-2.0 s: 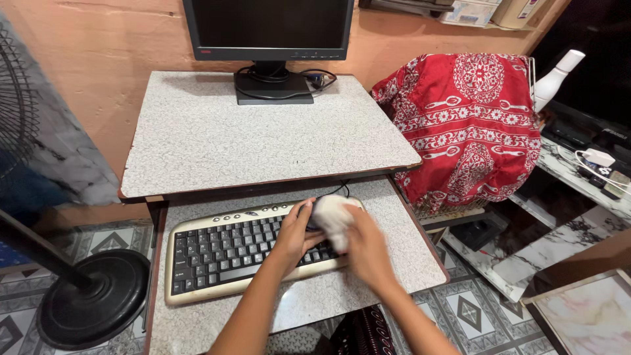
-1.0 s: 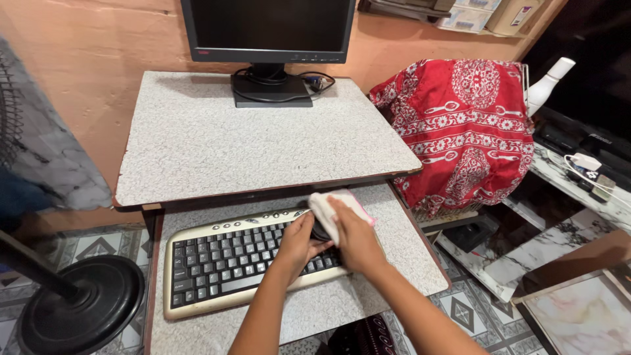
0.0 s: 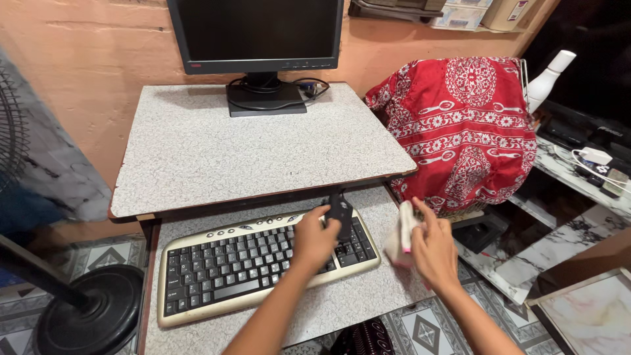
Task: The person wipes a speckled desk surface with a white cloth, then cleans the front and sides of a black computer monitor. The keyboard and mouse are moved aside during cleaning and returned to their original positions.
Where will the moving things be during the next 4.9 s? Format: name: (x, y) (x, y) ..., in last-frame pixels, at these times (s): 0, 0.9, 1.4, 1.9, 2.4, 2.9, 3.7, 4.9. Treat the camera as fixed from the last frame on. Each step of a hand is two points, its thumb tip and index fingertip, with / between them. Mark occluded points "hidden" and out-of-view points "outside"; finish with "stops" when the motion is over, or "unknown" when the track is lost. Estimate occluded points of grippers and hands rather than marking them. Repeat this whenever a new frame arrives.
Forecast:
white cloth with pink trim: (403, 235) (445, 234) (405, 259) (407, 268) (407, 272) (416, 249) (328, 128) (308, 152)
black wired computer mouse: (339, 216) (391, 226) stops
left hand: (333, 223)/(327, 210) (347, 249)/(342, 224) (337, 271)/(327, 234) (336, 271)/(325, 235) (335, 272)/(325, 235) (311, 261)/(321, 233) (189, 170)/(183, 146) (196, 170)/(188, 145)
right hand: (416, 227)/(418, 203) (430, 235)/(451, 233) (379, 245)/(400, 234) (383, 249)/(406, 243) (381, 247)/(403, 230) (391, 225)/(411, 215) (326, 128)/(326, 118) (278, 148)/(283, 128)

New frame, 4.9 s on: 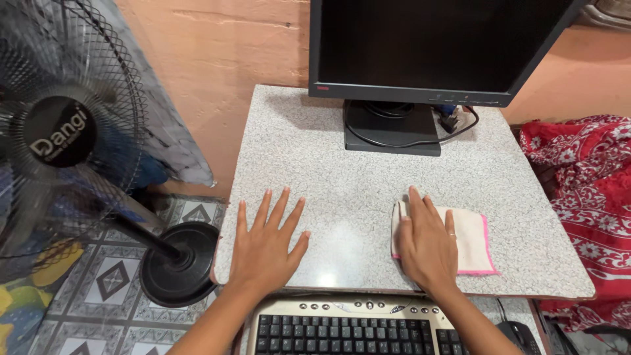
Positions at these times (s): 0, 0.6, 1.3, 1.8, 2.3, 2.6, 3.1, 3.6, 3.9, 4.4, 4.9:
white cloth with pink trim: (446, 240) (449, 244) (388, 224) (535, 250) (332, 205) (484, 214) (518, 231) (378, 201) (437, 171) (439, 209) (465, 247)
left hand: (306, 235)/(302, 198) (304, 237)/(299, 203) (304, 237)/(301, 201) (300, 235)/(300, 200) (293, 232)/(292, 213) (297, 235)/(294, 200) (331, 183)/(317, 152) (329, 185)/(318, 157) (328, 184)/(319, 158) (326, 183)/(318, 162) (314, 198)/(320, 169)
right hand: (406, 221)/(416, 190) (411, 232)/(426, 199) (355, 230)/(362, 215) (491, 243)/(510, 208) (311, 218)/(318, 181) (453, 213)/(471, 183) (487, 234)/(505, 203) (356, 211)/(368, 176) (412, 175)/(428, 154) (407, 215)/(410, 204) (438, 256)/(453, 215)

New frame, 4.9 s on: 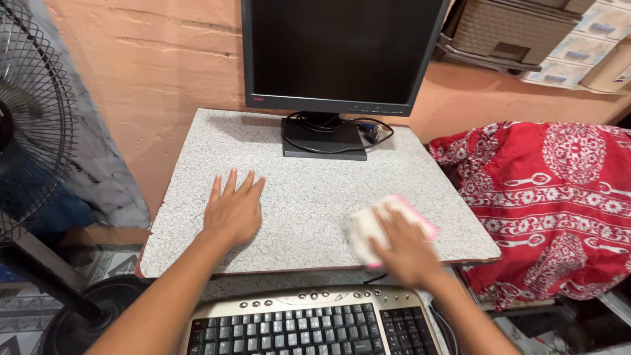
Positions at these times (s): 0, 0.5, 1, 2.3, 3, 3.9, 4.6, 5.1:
white cloth with pink trim: (390, 229) (349, 248) (428, 237) (415, 235) (400, 236) (338, 241) (321, 221) (397, 225)
left hand: (258, 200)/(262, 176) (266, 230)/(262, 200) (266, 229)/(262, 200) (263, 226)/(259, 200) (258, 227)/(261, 204) (262, 229)/(261, 207) (384, 239)/(375, 208) (454, 246)/(456, 222)
right hand: (371, 242)/(379, 207) (320, 263)/(335, 234) (408, 246)/(420, 216) (385, 234)/(407, 210) (381, 245)/(393, 213) (448, 251)/(456, 224) (445, 250)/(455, 226) (449, 254)/(461, 228)

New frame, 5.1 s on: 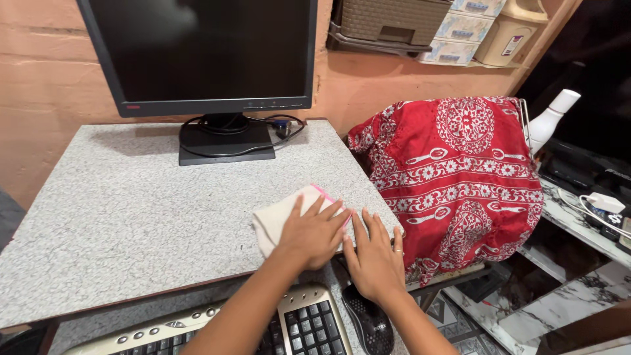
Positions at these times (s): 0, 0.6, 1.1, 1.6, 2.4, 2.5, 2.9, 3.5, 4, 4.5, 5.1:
white cloth with pink trim: (298, 219) (368, 212) (351, 200) (355, 204) (298, 181) (300, 185) (345, 198) (279, 187) (342, 219) (342, 219) (252, 245)
left hand: (346, 231)/(350, 207) (376, 224)/(368, 197) (357, 207)/(350, 185) (358, 212)/(355, 187) (304, 188)/(298, 168) (310, 190)/(303, 168) (347, 208)/(347, 186) (291, 198)/(279, 173) (268, 220)/(267, 181) (207, 224)/(198, 192) (199, 223)/(194, 195)
right hand: (346, 241)/(358, 212) (444, 247)/(451, 251) (454, 258)/(449, 254) (417, 231)/(420, 228) (392, 227)/(409, 210) (389, 226)/(406, 209) (387, 226)/(403, 208) (387, 226)/(404, 208) (387, 225)/(401, 207) (385, 205)/(396, 184) (221, 253)/(238, 217)

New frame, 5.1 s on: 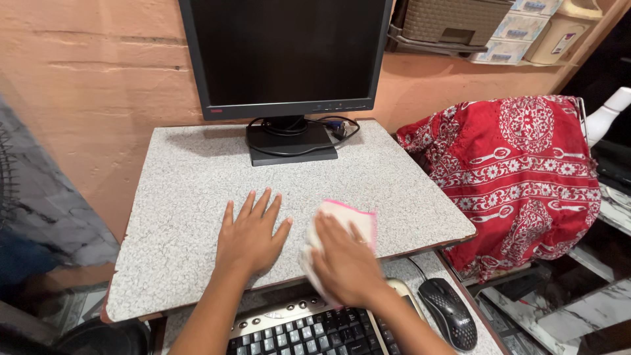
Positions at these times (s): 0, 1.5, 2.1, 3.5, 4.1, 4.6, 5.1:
white cloth with pink trim: (341, 242) (421, 193) (416, 181) (348, 208) (421, 207) (398, 214) (383, 221)
left hand: (290, 221)/(278, 194) (287, 223)/(281, 195) (335, 174)/(315, 151) (326, 182)/(318, 160) (284, 209)/(262, 181) stops
right hand: (311, 249)/(320, 215) (395, 193)/(411, 170) (393, 177)/(409, 158) (327, 222)/(335, 188) (392, 207)/(410, 183) (380, 221)/(382, 189) (361, 223)/(370, 210)

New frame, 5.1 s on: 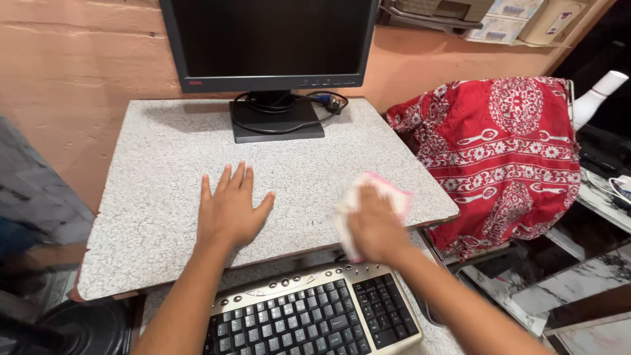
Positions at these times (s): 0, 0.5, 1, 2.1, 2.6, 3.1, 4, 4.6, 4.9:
white cloth with pink trim: (373, 212) (370, 220) (323, 210) (341, 173) (231, 168) (317, 190) (192, 219) (291, 237) (175, 264)
left hand: (273, 198)/(249, 169) (276, 198)/(253, 170) (274, 198)/(253, 172) (355, 181)/(353, 160) (253, 171)/(243, 149) (341, 199)/(328, 173) (221, 216)/(189, 192) (319, 259)/(305, 219) (188, 296)/(196, 239)
right hand: (350, 214)/(361, 201) (360, 225)/(360, 197) (299, 212)/(311, 185) (358, 200)/(374, 172) (359, 201)/(374, 174) (364, 197)/(375, 174) (360, 210)/(373, 183) stops

